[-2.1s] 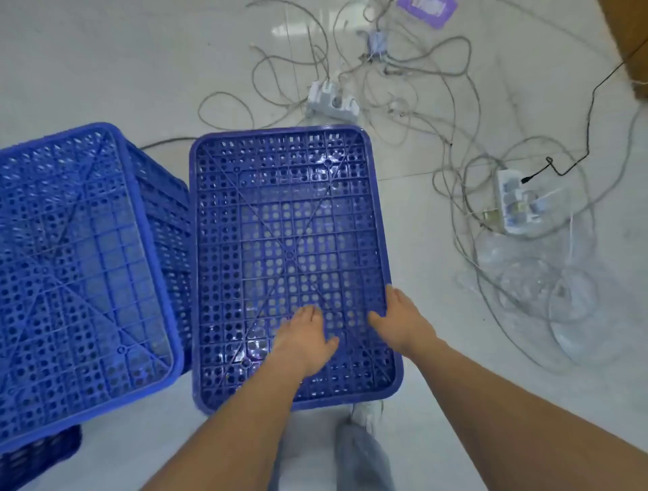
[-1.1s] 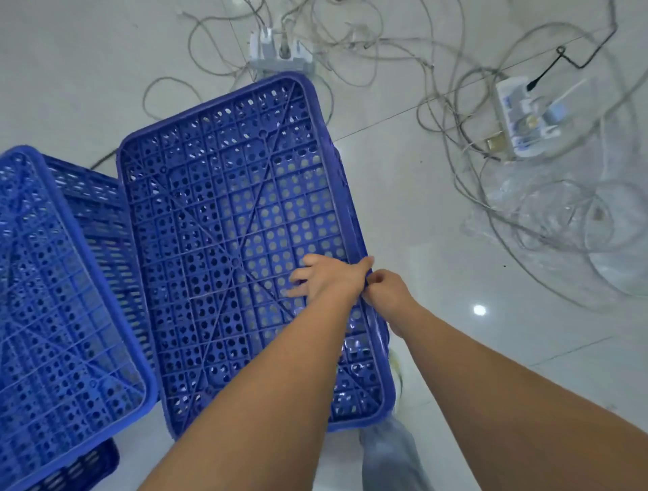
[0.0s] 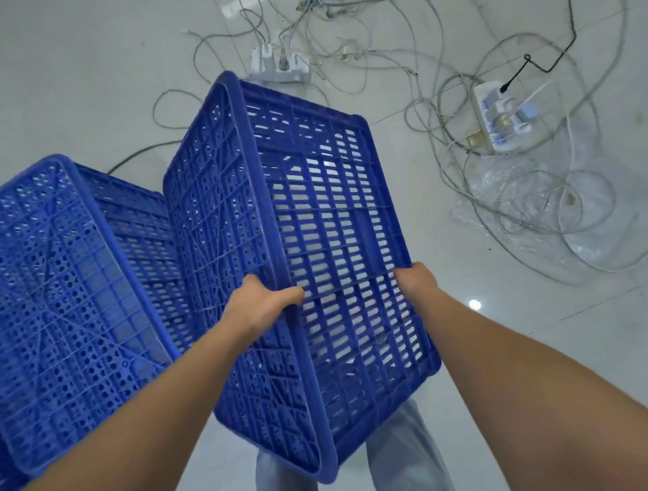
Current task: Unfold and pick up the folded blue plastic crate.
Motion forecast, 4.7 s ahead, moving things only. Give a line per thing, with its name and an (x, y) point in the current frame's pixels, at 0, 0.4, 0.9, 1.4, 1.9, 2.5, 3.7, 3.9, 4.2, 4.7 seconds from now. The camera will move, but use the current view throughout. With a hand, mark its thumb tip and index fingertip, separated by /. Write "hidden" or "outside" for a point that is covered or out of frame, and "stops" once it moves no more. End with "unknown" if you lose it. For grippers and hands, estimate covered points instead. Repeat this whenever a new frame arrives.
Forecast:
dark blue perforated plastic crate: (299, 273) (299, 275) (322, 268) (286, 262) (283, 257) (285, 260) (278, 245) (278, 243) (287, 235) (302, 240)
left hand: (302, 290)/(256, 278) (286, 290)/(257, 285) (265, 297)/(241, 294) (211, 288)/(218, 291) (196, 280)/(185, 281) (196, 281)/(190, 287) (249, 323)/(248, 315) (258, 320)/(259, 308) (283, 318)/(291, 310) (196, 223)/(217, 249)
right hand: (398, 276)/(397, 281) (389, 256)/(419, 250) (402, 227)/(403, 244) (364, 235)/(365, 248) (355, 220)/(357, 239) (355, 218)/(357, 234) (319, 153)/(314, 153) (312, 143)/(309, 142) (302, 142)/(298, 145) (302, 226)/(302, 226)

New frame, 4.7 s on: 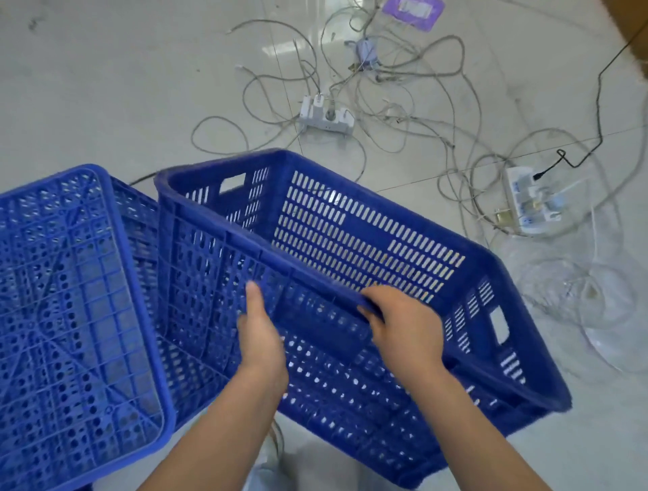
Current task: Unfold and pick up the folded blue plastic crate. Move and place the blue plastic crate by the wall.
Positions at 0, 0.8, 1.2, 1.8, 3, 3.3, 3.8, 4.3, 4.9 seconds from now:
dark blue perforated plastic crate: (349, 309) (361, 309) (358, 317) (354, 321) (369, 333) (389, 400) hidden hidden hidden
left hand: (248, 277)/(252, 300) (317, 395)/(298, 392) (324, 419)/(312, 409) (213, 334)/(174, 312) (140, 287)/(140, 303) outside unknown
right hand: (361, 299)/(359, 299) (398, 445)/(383, 421) (408, 421)/(395, 412) (465, 315)/(470, 300) (622, 291)/(630, 286) outside unknown

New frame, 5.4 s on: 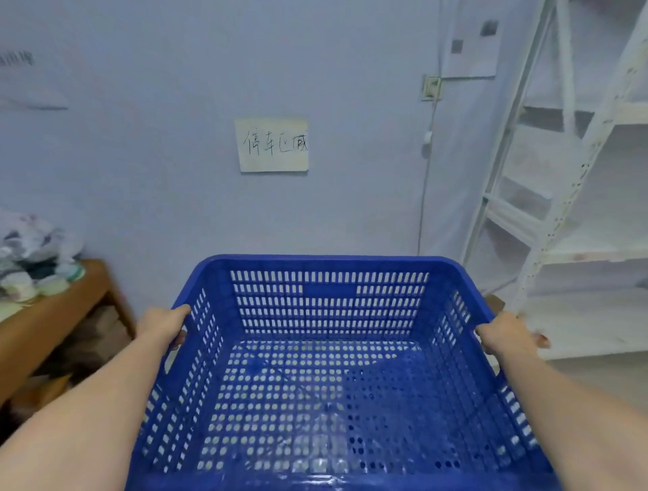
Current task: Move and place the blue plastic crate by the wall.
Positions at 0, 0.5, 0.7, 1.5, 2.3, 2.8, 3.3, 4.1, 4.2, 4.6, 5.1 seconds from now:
dark blue perforated plastic crate: (329, 380) (294, 308) (279, 290) (280, 266) (273, 293) (269, 317) (277, 341) (280, 341) stops
left hand: (188, 311)/(184, 328) (178, 272)/(176, 292) (178, 263)/(178, 279) (209, 247)/(207, 253) (210, 286)/(211, 288) (212, 310)/(210, 313) (215, 338)/(210, 347) (234, 335)/(232, 342) (236, 333)/(234, 339) (239, 332)/(236, 340) (241, 334)/(232, 342)
right hand: (486, 335)/(491, 339) (396, 266)/(400, 269) (374, 258)/(380, 260) (359, 254)/(363, 257) (339, 288)/(343, 290) (331, 312)/(339, 316) (334, 328)/(339, 331) (333, 334)/(340, 339) (333, 335)/(340, 339) (334, 333)/(340, 338) (335, 327)/(340, 333)

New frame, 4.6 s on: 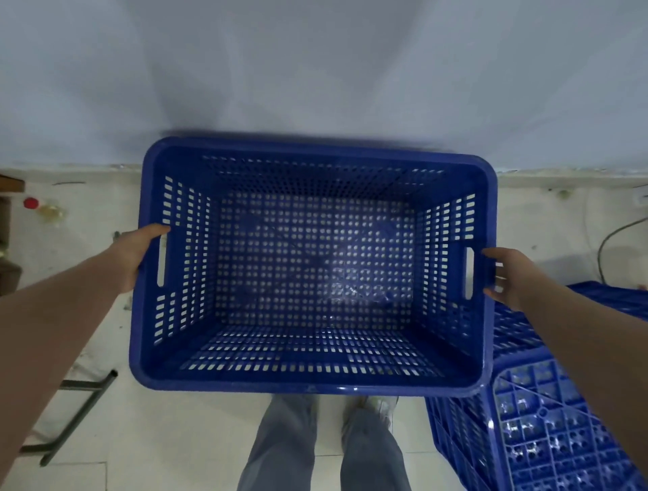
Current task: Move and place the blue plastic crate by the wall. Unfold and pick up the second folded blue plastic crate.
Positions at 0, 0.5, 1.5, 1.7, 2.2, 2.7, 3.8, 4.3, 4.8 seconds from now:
dark blue perforated plastic crate: (316, 265) (321, 262) (391, 466) (391, 466) hidden hidden hidden hidden hidden
left hand: (174, 225)/(174, 232) (183, 228)/(167, 232) outside/(536, 237) unknown
right hand: (480, 251)/(484, 255) (488, 231)/(487, 236) outside unknown

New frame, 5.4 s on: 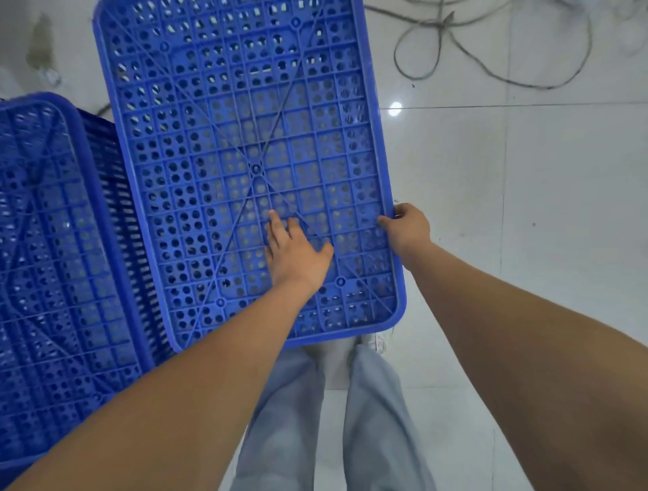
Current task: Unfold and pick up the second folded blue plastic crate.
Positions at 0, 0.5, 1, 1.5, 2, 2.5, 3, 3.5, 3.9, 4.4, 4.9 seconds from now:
bright blue perforated plastic crate: (255, 170) (251, 175) (299, 168) (293, 170) (304, 184) (286, 167) (279, 181) (298, 171) (317, 172) (331, 188) (333, 222)
left hand: (328, 239)/(287, 213) (375, 184)/(299, 177) (415, 161)/(306, 158) (337, 218)/(246, 184) (251, 222)/(215, 182) (201, 223)/(212, 228) (231, 262)/(241, 259) (287, 268)/(288, 268) (326, 268)/(342, 282) (389, 270)/(411, 299) (348, 332)/(363, 333)
right hand: (381, 216)/(383, 219) (374, 234)/(392, 246) (403, 219)/(427, 228) (436, 247)/(451, 242) (427, 212)/(421, 248) (432, 197)/(438, 237) (424, 164)/(436, 206) (450, 115)/(434, 121) (449, 80)/(427, 89) (414, 49)/(386, 44) (403, 78)/(374, 72)

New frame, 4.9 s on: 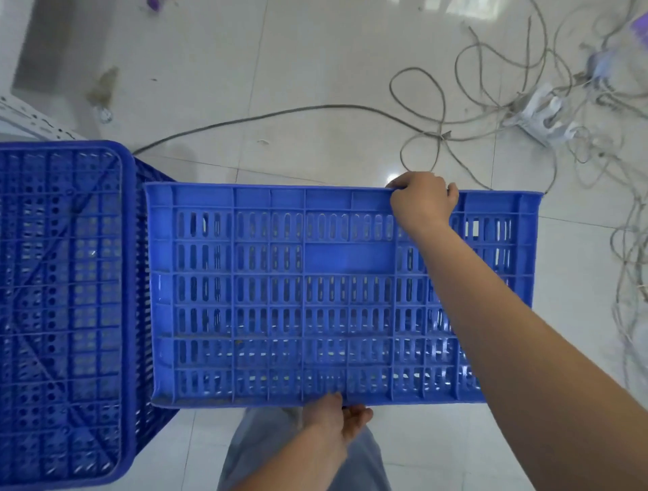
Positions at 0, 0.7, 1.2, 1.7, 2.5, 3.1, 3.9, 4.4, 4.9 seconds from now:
bright blue perforated plastic crate: (339, 296) (334, 275) (323, 271) (326, 268) (335, 260) (334, 265) (347, 315) outside hidden
left hand: (336, 398)/(350, 402) (326, 384)/(338, 391) (279, 352)/(288, 352) (261, 337)/(267, 343) (201, 296)/(171, 321) (201, 252)/(163, 253) (167, 249)/(157, 264) outside unknown
right hand: (412, 197)/(389, 185) (441, 254)/(402, 233) (404, 340)/(374, 305) (387, 394)/(365, 364) (388, 400)/(376, 366) (452, 306)/(462, 289) (530, 320)/(534, 337) outside unknown

